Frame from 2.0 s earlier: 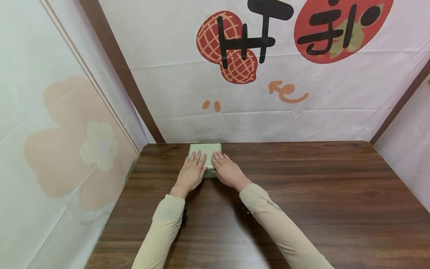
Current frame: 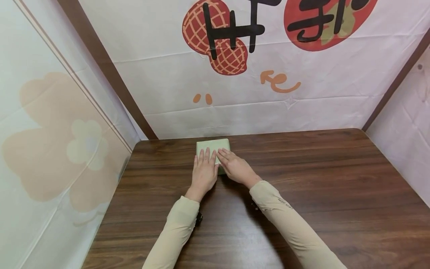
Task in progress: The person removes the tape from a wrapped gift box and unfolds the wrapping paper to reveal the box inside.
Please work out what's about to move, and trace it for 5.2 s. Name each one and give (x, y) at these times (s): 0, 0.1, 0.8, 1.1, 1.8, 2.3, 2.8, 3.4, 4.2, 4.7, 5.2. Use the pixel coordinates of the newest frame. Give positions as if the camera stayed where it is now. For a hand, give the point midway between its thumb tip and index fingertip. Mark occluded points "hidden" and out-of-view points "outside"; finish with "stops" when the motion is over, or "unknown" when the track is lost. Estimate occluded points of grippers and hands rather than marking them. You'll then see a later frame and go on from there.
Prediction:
light green wrapped gift box: (213, 156) (214, 156) (222, 157) (224, 158) (233, 161) (240, 163) (246, 167) (250, 170) (250, 167) stops
right hand: (210, 159) (211, 159) (220, 161) (222, 161) (231, 164) (238, 168) (244, 171) (248, 174) (249, 171) stops

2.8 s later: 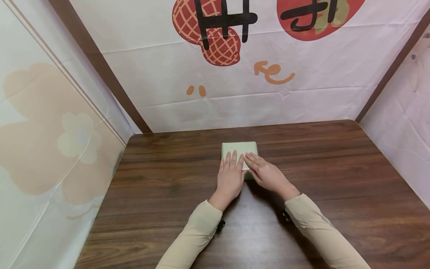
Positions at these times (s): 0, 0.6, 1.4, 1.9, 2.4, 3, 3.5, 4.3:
light green wrapped gift box: (240, 159) (243, 162) (243, 160) (244, 157) (244, 157) (245, 157) (249, 157) (248, 154)
right hand: (238, 164) (242, 167) (243, 164) (242, 162) (242, 162) (243, 158) stops

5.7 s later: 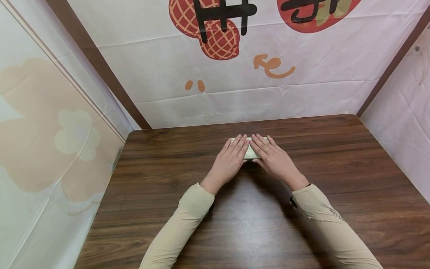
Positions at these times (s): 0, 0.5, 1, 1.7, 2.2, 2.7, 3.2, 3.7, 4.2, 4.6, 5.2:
light green wrapped gift box: (249, 150) (249, 153) (248, 158) (249, 160) (250, 161) (247, 153) (245, 152) (243, 148) (241, 151) (239, 156) (242, 161)
left hand: (238, 151) (238, 150) (238, 152) (240, 153) (239, 150) (237, 139) (238, 140) (231, 136) (227, 139) (221, 149) (230, 163)
right hand: (244, 151) (242, 151) (243, 152) (242, 152) (243, 147) (247, 147) (244, 147) (239, 148) (236, 150) (234, 152) (239, 154)

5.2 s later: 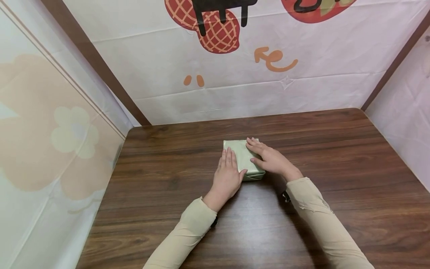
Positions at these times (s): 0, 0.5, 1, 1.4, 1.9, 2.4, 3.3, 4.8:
left hand: (231, 161) (232, 153) (235, 151) unknown

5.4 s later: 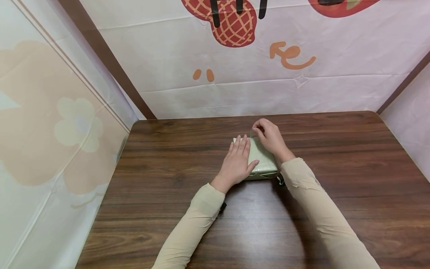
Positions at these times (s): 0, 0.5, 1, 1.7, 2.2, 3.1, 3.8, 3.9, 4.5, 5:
right hand: (245, 128) (248, 133) (252, 149) (254, 149) (257, 147) (263, 146) (264, 147) (264, 147) (259, 152) (250, 162)

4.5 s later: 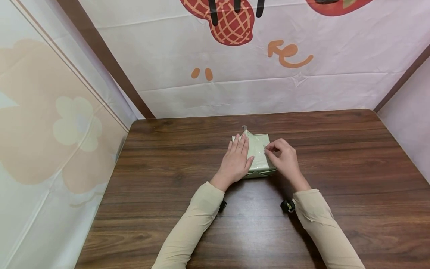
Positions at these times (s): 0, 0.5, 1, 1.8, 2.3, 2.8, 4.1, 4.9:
left hand: (241, 147) (241, 146) (241, 144) (235, 154) (239, 151) unknown
right hand: (257, 150) (249, 160) (250, 158) (257, 150) (255, 147) (257, 146) (263, 143) (269, 143)

